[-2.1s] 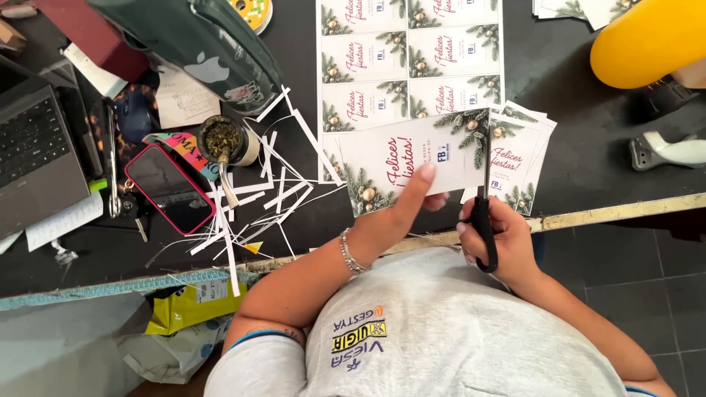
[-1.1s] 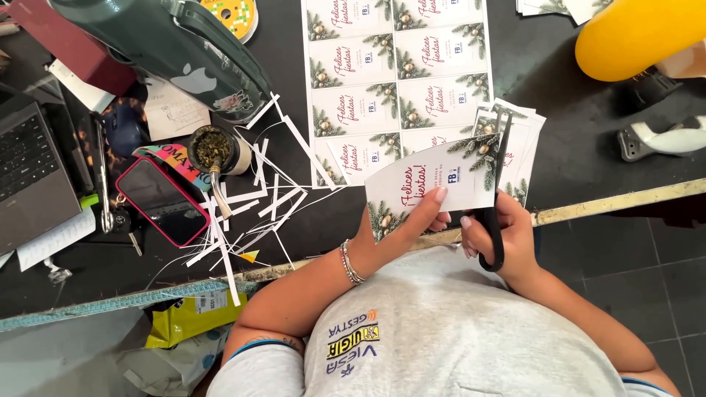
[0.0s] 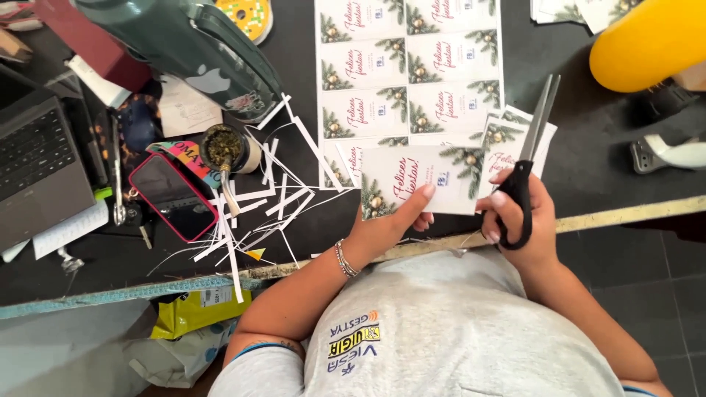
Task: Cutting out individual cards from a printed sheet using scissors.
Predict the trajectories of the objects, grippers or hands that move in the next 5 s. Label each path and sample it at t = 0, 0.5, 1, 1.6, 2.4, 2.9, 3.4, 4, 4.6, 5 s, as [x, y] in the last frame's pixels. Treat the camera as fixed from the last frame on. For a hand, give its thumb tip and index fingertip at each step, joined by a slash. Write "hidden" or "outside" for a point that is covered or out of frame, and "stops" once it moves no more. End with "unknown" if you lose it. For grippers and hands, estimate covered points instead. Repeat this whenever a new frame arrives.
black-handled scissors: [522, 171] [546, 185] [651, 206] [682, 193] [650, 183] [628, 184] [626, 176] [621, 185] [601, 180] [586, 188]
Felices fiestas greeting card: [421, 181] [459, 187] [506, 51] outside outside outside [570, 9] stops
Felices fiestas greeting card: [504, 160] [504, 160] [504, 160] [504, 160] [504, 160] [504, 160] [504, 160] [490, 171] [472, 191] [438, 195]
left hand: [430, 196]/[425, 219] [417, 180]/[409, 178] [480, 66]/[479, 48] outside outside outside [490, 167]/[501, 110] [473, 151]/[482, 126] [439, 201]/[430, 183] [471, 232]/[470, 238]
right hand: [494, 194]/[497, 182] [498, 217]/[519, 193] [597, 212]/[611, 208] [630, 200]/[639, 197] [600, 194]/[612, 187] [584, 194]/[595, 189] [585, 188]/[596, 183] [575, 199]/[593, 189] [526, 197]/[560, 184] [509, 205]/[543, 194]

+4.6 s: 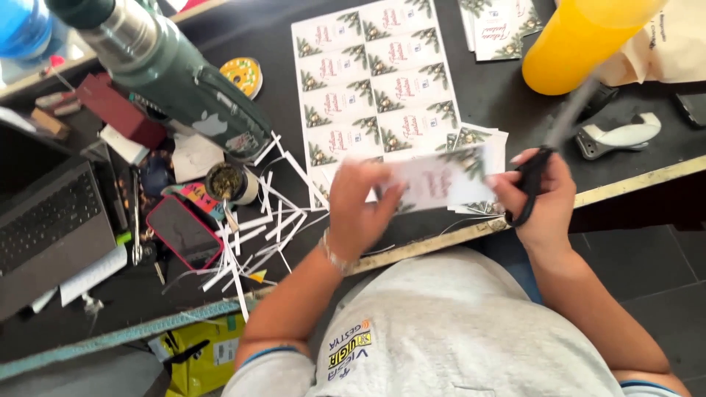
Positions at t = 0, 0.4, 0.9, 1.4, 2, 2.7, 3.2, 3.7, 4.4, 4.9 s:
black-handled scissors: [543, 154] [529, 161] [461, 220] [457, 215] [462, 213] [465, 212] [466, 210] [467, 209] [464, 209] [473, 209]
Felices fiestas greeting card: [437, 179] [412, 190] [377, 181] [391, 188] [399, 189] [417, 197] [420, 196] [421, 194] [410, 187] [414, 192]
left hand: [405, 186]/[395, 171] [444, 216]/[448, 225] [420, 187]/[434, 202] [440, 196]/[446, 214] [450, 194]/[456, 210] [456, 199]/[463, 208] [416, 202]/[423, 209] [411, 204]/[417, 212] [457, 201]/[461, 217] [467, 210]/[462, 245]
right hand: [486, 180]/[512, 165] [471, 187]/[497, 173] [441, 261]/[445, 228] [435, 253]/[438, 225] [442, 248]/[443, 222] [447, 239]/[447, 227] [447, 236]/[451, 230] [449, 234]/[451, 231] [444, 234]/[449, 232] [448, 229]/[457, 231]

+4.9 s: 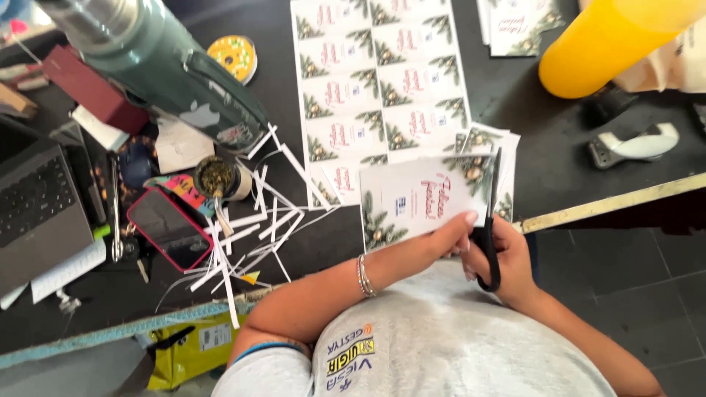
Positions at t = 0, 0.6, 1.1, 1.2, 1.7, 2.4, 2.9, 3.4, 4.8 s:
black-handled scissors: [488, 221] [488, 219] [486, 217] [486, 218] [466, 200] [464, 225] [465, 227] stops
Felices fiestas greeting card: [427, 201] [430, 210] [428, 206] [426, 206] [379, 172] [385, 151] [398, 158] [404, 159] [406, 157]
left hand: [485, 224]/[476, 260] [485, 228]/[477, 256] [481, 220]/[478, 248] [478, 219]/[475, 247] [421, 196]/[409, 220] [406, 205]/[373, 155] [405, 219]/[341, 141] [412, 217]/[348, 139] [417, 219]/[411, 162]
right hand: [460, 239]/[469, 242] [459, 237]/[468, 245] [458, 233]/[466, 238] [458, 233]/[465, 238] [450, 229]/[450, 215] [453, 260]/[450, 239] stops

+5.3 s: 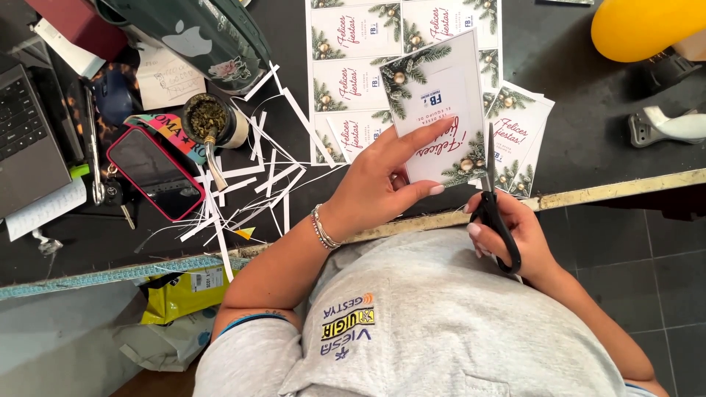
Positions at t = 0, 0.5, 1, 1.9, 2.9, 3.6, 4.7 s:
black-handled scissors: [489, 198] [489, 198] [489, 197] [503, 202] [501, 203] [506, 205] [513, 203]
Felices fiestas greeting card: [438, 111] [439, 112] [441, 111] [465, 131] [465, 132] [470, 138] [480, 161]
left hand: [440, 187]/[443, 119] [443, 187]/[448, 120] [443, 186]/[450, 117] [455, 204]/[466, 136] [454, 204]/[465, 138] [456, 211]/[470, 143] [461, 223]/[480, 160]
right hand: [471, 229]/[468, 212] [470, 228]/[470, 214] [469, 226]/[471, 215] [477, 222]/[477, 215] [475, 221]/[479, 215] [476, 217]/[483, 214] [478, 220]/[483, 205]

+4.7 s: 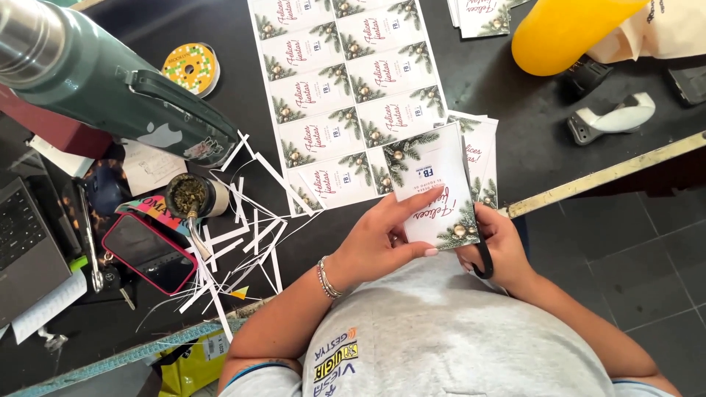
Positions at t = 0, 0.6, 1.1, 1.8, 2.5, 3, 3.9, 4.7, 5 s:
black-handled scissors: [478, 221] [484, 214] [483, 213] [477, 208] [466, 202] [468, 217] [468, 229] stops
Felices fiestas greeting card: [434, 190] [444, 206] [445, 206] [441, 201] [423, 193] [391, 192] [380, 211] stops
left hand: [430, 249]/[433, 190] [441, 266]/[449, 205] [442, 266]/[452, 204] [439, 260]/[444, 200] [411, 239]/[412, 189] [361, 213]/[366, 183] [346, 229]/[362, 202] stops
right hand: [450, 241]/[452, 227] [448, 243]/[452, 213] [449, 245]/[452, 210] [442, 236]/[446, 204] [450, 230]/[453, 221] [459, 247]/[456, 234] [463, 262]/[456, 245] stops

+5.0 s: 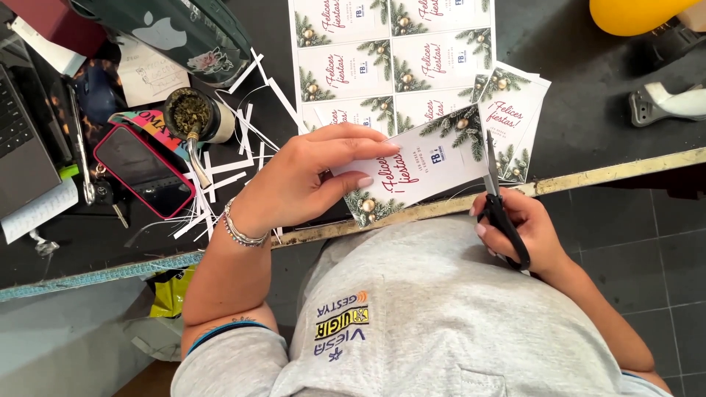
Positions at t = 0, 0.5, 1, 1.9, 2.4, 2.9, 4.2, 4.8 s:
black-handled scissors: [493, 200] [493, 199] [492, 198] [501, 201] [499, 200] [479, 211] [518, 188] [510, 179]
Felices fiestas greeting card: [414, 162] [415, 162] [414, 163] [431, 179] [432, 179] [434, 183] [461, 166] [454, 157]
left hand: [370, 178]/[397, 151] [374, 178]/[399, 149] [372, 179]/[398, 152] [391, 193]/[418, 163] [391, 193]/[418, 163] [388, 186]/[415, 159] [423, 189]/[409, 194] [412, 184]/[397, 190]
right hand: [478, 230]/[474, 215] [476, 228]/[475, 215] [475, 227]/[474, 214] [478, 228]/[478, 217] [475, 227]/[478, 219] [466, 221]/[469, 206] [484, 207]/[491, 199] [479, 196]/[483, 188]

